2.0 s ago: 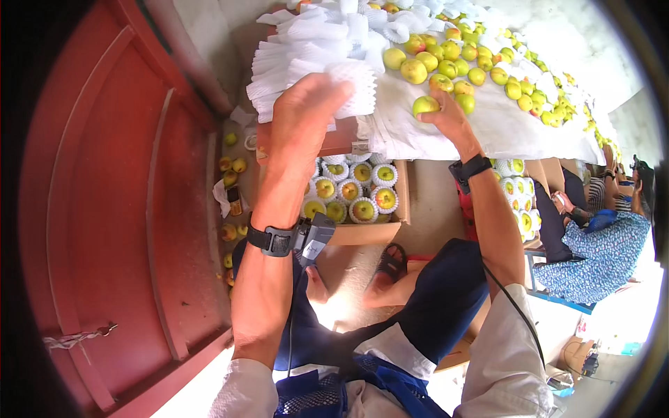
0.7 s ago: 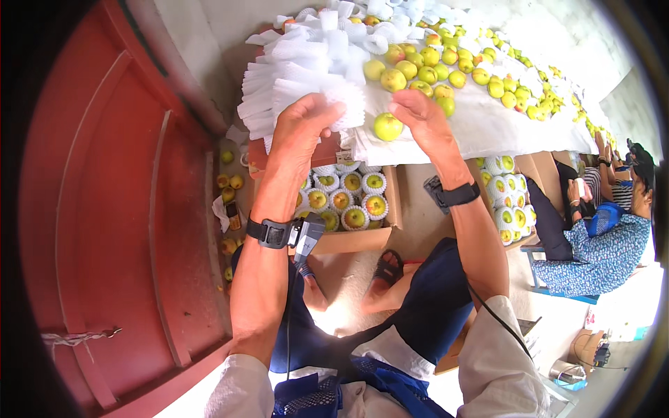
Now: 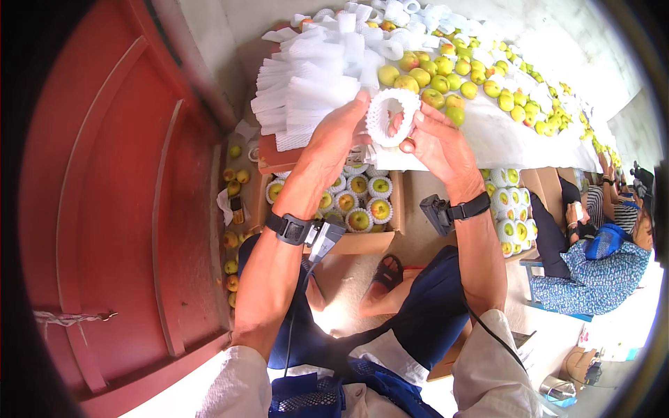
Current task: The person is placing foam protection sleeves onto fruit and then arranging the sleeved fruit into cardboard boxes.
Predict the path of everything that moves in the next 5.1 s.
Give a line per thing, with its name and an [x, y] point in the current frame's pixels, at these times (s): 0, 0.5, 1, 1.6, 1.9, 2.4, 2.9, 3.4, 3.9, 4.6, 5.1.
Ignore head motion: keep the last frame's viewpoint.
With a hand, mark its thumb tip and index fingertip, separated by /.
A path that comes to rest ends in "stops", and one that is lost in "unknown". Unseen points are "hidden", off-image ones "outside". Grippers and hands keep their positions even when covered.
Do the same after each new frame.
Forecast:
yellow-green apple: [398, 131] [398, 131] [398, 131] [398, 131] [398, 131] [393, 128] [395, 128] [407, 122] [415, 123] [416, 117] [410, 115]
white foam net sleeve: [392, 117] [402, 125] [407, 122] [400, 122] [396, 124] [390, 132] [390, 132] [402, 125] [409, 123] [408, 115] [404, 114]
left hand: [366, 96]/[382, 103] [376, 111]/[390, 114] [384, 108]/[397, 110] [385, 113]/[389, 113] [377, 116]/[381, 117] [367, 123]/[366, 124] [372, 124]/[367, 123] [384, 114]/[383, 122] [404, 114]/[401, 119] [402, 114]/[393, 98] [396, 107]/[394, 100]
right hand: [420, 112]/[400, 103] [426, 113]/[409, 110] [431, 111]/[416, 108] [416, 113]/[415, 114] [410, 114]/[407, 113] [405, 117]/[401, 120] [408, 120]/[406, 123] [421, 113]/[416, 112] [426, 108]/[419, 106] [430, 97]/[424, 93] [429, 94]/[422, 91]

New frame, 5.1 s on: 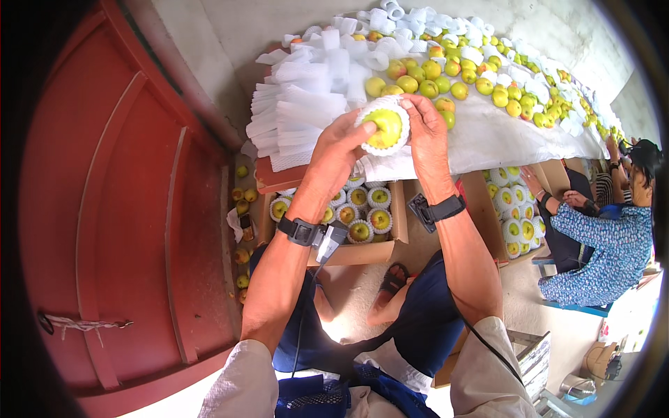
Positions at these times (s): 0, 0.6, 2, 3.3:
yellow-green apple: [383, 127] [348, 118] [386, 133] [385, 133]
white foam net sleeve: [383, 126] [331, 120] [382, 129] [385, 134]
left hand: [370, 121]/[374, 113] [324, 110]/[361, 100] [383, 137]/[365, 106] [374, 126]/[372, 118]

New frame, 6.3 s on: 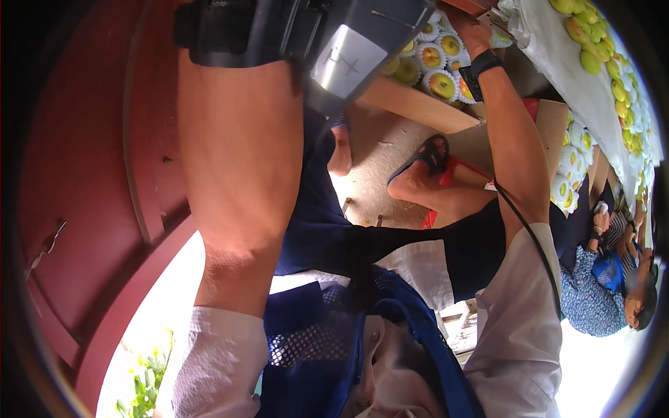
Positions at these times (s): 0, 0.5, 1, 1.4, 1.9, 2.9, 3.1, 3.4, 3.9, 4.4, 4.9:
right hand: [442, 5]/[448, 6] [435, 1]/outside [436, 5]/[454, 3] [453, 50]/[455, 46] [534, 5]/[537, 4] unknown

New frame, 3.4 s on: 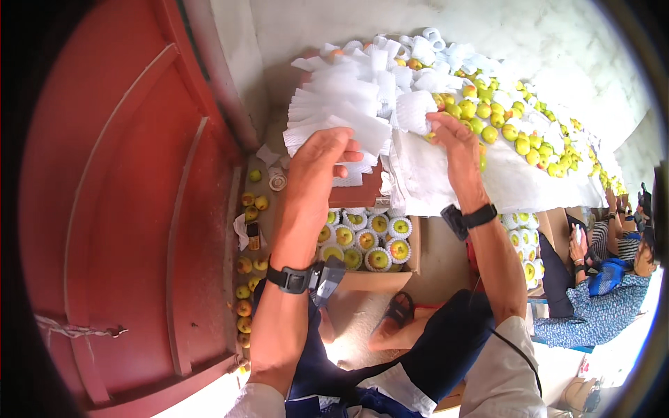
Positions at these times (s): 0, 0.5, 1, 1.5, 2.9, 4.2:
white foam net sleeve: [415, 111] [415, 163] [415, 161] [408, 165] [435, 173] [415, 177]
left hand: [342, 135]/[352, 136] [407, 177]/[412, 159] [400, 171]/[403, 162] [399, 167]/[398, 168] [416, 204]/[412, 197] [399, 181]/[399, 170]
right hand: [440, 126]/[431, 119] [420, 177]/[418, 158] [429, 173]/[425, 152] [404, 188]/[427, 162] [449, 171]/[441, 164] [436, 176]/[429, 169]

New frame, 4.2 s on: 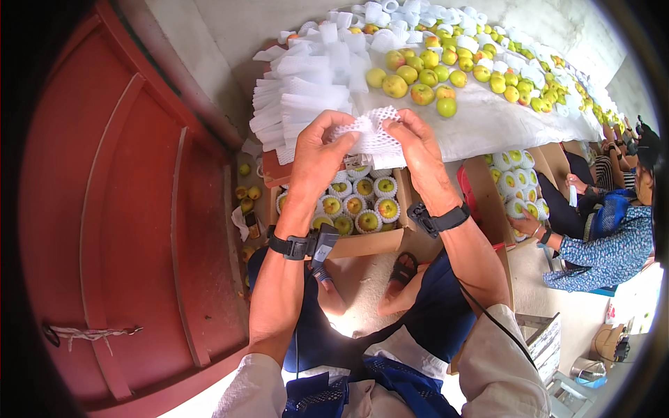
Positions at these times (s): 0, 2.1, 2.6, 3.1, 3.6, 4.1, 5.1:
white foam net sleeve: [369, 131] [362, 135] [357, 135] [354, 139] [342, 145] [346, 142] [335, 144]
left hand: [354, 138]/[352, 128] [342, 113]/[355, 110] [351, 121]/[363, 112] [343, 113]/[361, 118] [328, 111]/[341, 118] [322, 106]/[335, 113] [299, 100]/[308, 111]
right hand: [387, 124]/[383, 120] [382, 148]/[367, 138] [355, 151]/[345, 144] [353, 156]/[344, 161] [346, 165]/[337, 139] [349, 154]/[348, 148] [341, 160]/[338, 163]

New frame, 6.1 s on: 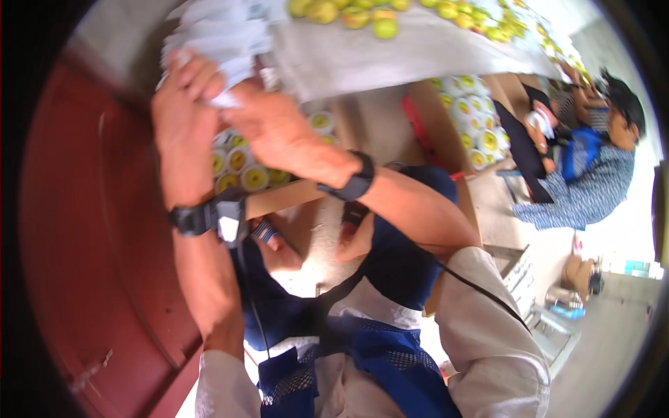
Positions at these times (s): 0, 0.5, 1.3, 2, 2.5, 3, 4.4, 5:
white foam net sleeve: [219, 94] [188, 84] [178, 83] [213, 86] [235, 79] [246, 87] [226, 91] [226, 106]
left hand: [176, 52]/[185, 61] [201, 76]/[197, 66] [189, 82]/[187, 75] [185, 47]/[201, 48] [181, 33]/[194, 48] [193, 28]/[217, 40] [173, 30]/[192, 42] [170, 48]/[184, 55]
right hand: [230, 118]/[230, 103] [209, 129]/[219, 123] [200, 122]/[200, 108] [235, 119]/[234, 106] [251, 104]/[248, 90] [255, 105]/[248, 80] [231, 109]/[237, 108] [235, 128]/[240, 121]

